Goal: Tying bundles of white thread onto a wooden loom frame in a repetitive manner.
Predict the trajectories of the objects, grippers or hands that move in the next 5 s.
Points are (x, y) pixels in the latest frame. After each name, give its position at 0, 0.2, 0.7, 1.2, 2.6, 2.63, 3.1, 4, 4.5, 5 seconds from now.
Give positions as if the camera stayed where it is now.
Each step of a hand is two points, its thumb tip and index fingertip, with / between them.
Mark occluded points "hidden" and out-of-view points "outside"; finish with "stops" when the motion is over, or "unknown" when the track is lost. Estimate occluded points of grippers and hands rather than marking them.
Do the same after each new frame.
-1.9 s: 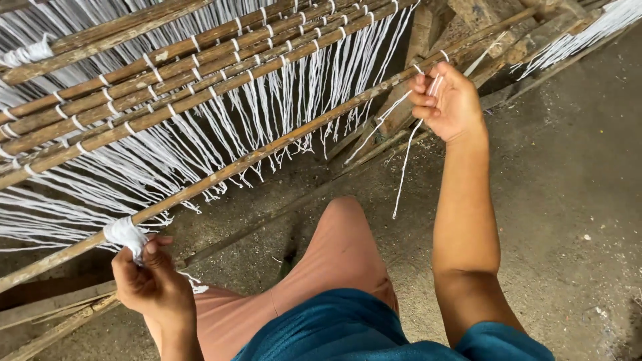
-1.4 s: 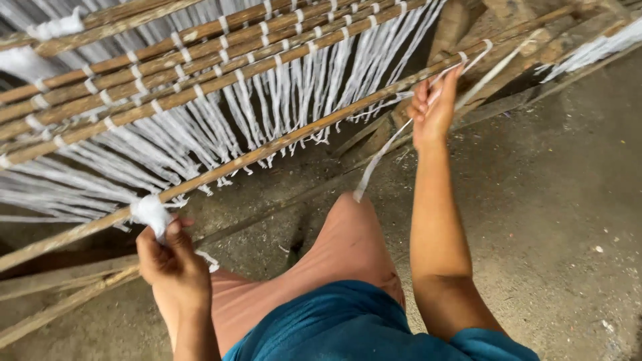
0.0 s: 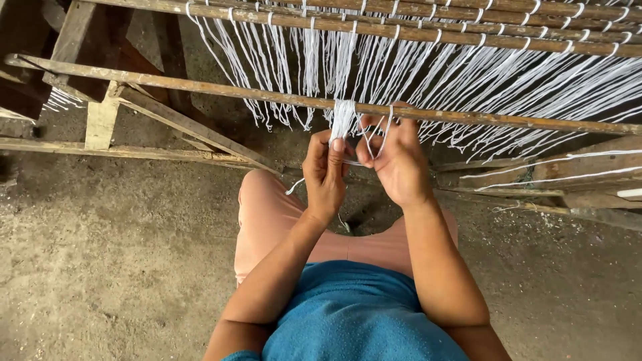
bundle of white threads: (342, 122) (342, 120) (336, 116) (322, 114) (292, 115) (288, 116) (279, 114) (306, 112) (304, 103) (306, 104)
pair of white threads: (376, 143) (369, 148) (386, 117) (386, 148) (448, 150) (469, 151) outside outside stops
left hand: (336, 143)/(345, 139) (335, 140)/(344, 137) (329, 131)/(338, 129) (321, 133)/(324, 128) (295, 125)/(291, 128) (292, 127)/(289, 128) (287, 130)/(280, 134) (315, 132)/(308, 124) (292, 119)/(297, 118) (306, 119)/(311, 119)
right hand: (394, 132)/(388, 116) (386, 121)/(384, 127) (398, 123)/(393, 130) (347, 184)/(340, 191) (440, 121)/(424, 129) (459, 123)/(440, 132) outside/(619, 150) (343, 151)/(337, 155) (367, 108)/(362, 105) (315, 110)/(314, 99)

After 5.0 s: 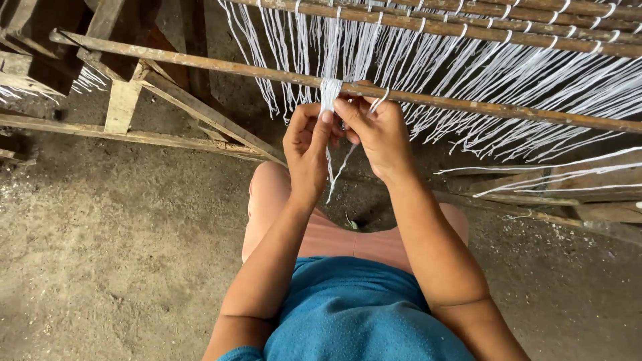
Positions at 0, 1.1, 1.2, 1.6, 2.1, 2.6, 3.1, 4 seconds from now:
bundle of white threads: (329, 99) (309, 98) (309, 97) (310, 100) (316, 101) stops
pair of white threads: (373, 108) (482, 152) (512, 164) (553, 175) (515, 162) (532, 163) stops
left hand: (328, 114)/(333, 115) (312, 105)/(315, 109) (312, 108)/(312, 111) (313, 110)/(309, 119) (315, 116)/(318, 115) (318, 115)/(324, 114) (320, 109)/(327, 110) (306, 110)/(313, 108)
right hand: (337, 106)/(337, 95) (476, 119)/(450, 130) (527, 128)/(498, 137) (611, 140)/(579, 151) (415, 173)/(417, 177) (326, 104)/(323, 103) (329, 105)/(328, 107) (366, 113)/(358, 110)

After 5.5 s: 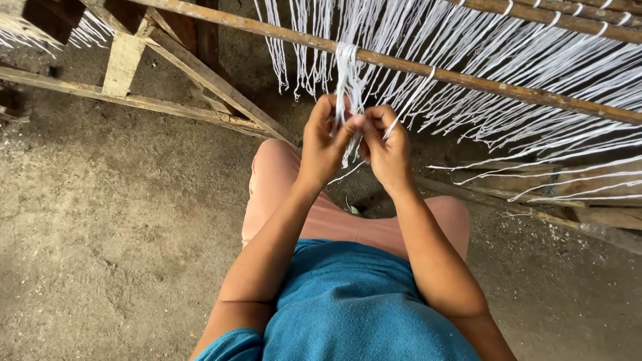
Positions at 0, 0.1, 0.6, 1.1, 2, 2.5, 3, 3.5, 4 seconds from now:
bundle of white threads: (346, 75) (345, 75) (337, 75) (329, 73) (318, 78) (322, 80) (323, 83) (335, 76) (339, 79)
pair of white threads: (403, 112) (404, 113) (406, 115) (471, 144) (495, 132) (561, 138) (554, 132) (516, 140) (516, 140)
left hand: (362, 120)/(353, 109) (353, 116)/(349, 114) (326, 102)/(333, 99) (319, 96)/(324, 97) (319, 101)/(322, 104) (327, 101)/(331, 110) (327, 103)/(331, 112) (327, 106)/(334, 100) (331, 103)/(339, 96)
right hand: (360, 118)/(359, 122) (364, 123)/(362, 122) (370, 132)/(366, 132) (429, 176)/(430, 177) (488, 108)/(458, 117) (543, 117)/(515, 122) (573, 113)/(504, 122) (371, 187)/(380, 191) (351, 76)/(348, 72)

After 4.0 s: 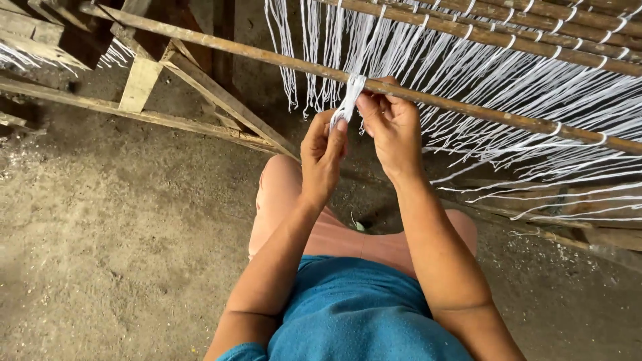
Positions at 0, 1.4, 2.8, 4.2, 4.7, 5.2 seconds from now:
bundle of white threads: (349, 100) (338, 99) (311, 82) (321, 90) (316, 91) (317, 94)
pair of white threads: hidden (380, 119) (398, 133) (444, 141) (442, 150) (442, 150)
left hand: (341, 123)/(349, 116) (337, 126)/(343, 124) (312, 91)/(320, 87) (319, 107)/(328, 105) (305, 111)/(314, 108) (302, 117)/(315, 119)
right hand: (361, 98)/(358, 94) (363, 120)/(365, 98) (414, 102)/(392, 104) (401, 152)/(398, 168) (341, 194)/(343, 203) (334, 90)/(330, 91)

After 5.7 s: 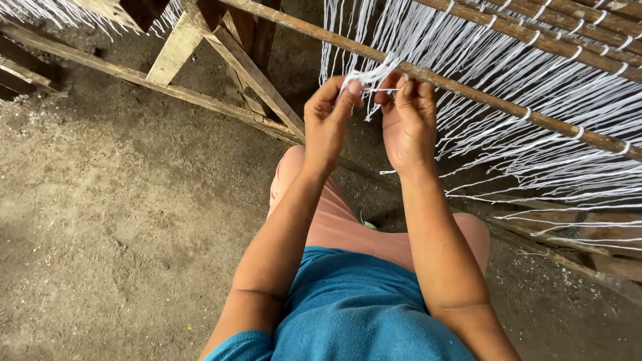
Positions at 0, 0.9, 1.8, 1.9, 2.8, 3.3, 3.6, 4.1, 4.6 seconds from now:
bundle of white threads: (369, 75) (357, 83) (346, 77) (348, 78) (351, 77) (351, 78) (350, 82) (343, 74) (346, 82)
pair of white threads: (383, 90) (388, 100) (382, 100) (383, 102) (432, 128) (429, 131) (418, 134) (430, 128) (430, 113)
left hand: (357, 82)/(366, 84) (361, 112)/(366, 111) (337, 101)/(344, 95) (338, 100)/(346, 94) (340, 103)/(350, 98) (344, 100)/(354, 99) (344, 106)/(355, 105) (321, 99)/(338, 94) (330, 113)/(333, 109)
right hand: (405, 83)/(400, 84) (416, 91)/(416, 87) (399, 80)/(374, 73) (411, 80)/(392, 67) (454, 98)/(418, 107) (374, 146)/(364, 162) (378, 152)/(375, 169) (393, 158)/(391, 171) (352, 178)/(353, 191)

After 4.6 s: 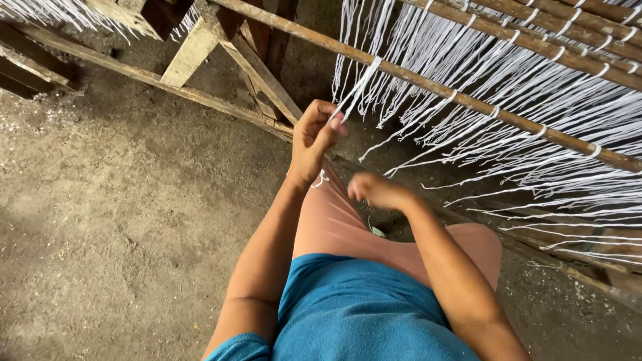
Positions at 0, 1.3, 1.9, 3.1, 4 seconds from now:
bundle of white threads: (356, 90) (346, 75) (318, 64) (327, 72) (319, 60)
white thread loop: hidden (349, 97) (401, 113) (383, 103) (383, 103)
left hand: (339, 120)/(341, 117) (330, 110)/(337, 110) (311, 85)/(320, 94) (317, 112)/(318, 104) (317, 84)/(318, 97)
right hand: (359, 183)/(359, 196) (355, 88)/(352, 87) (404, 120)/(386, 113) (323, 101)/(315, 88) (356, 183)/(336, 169)

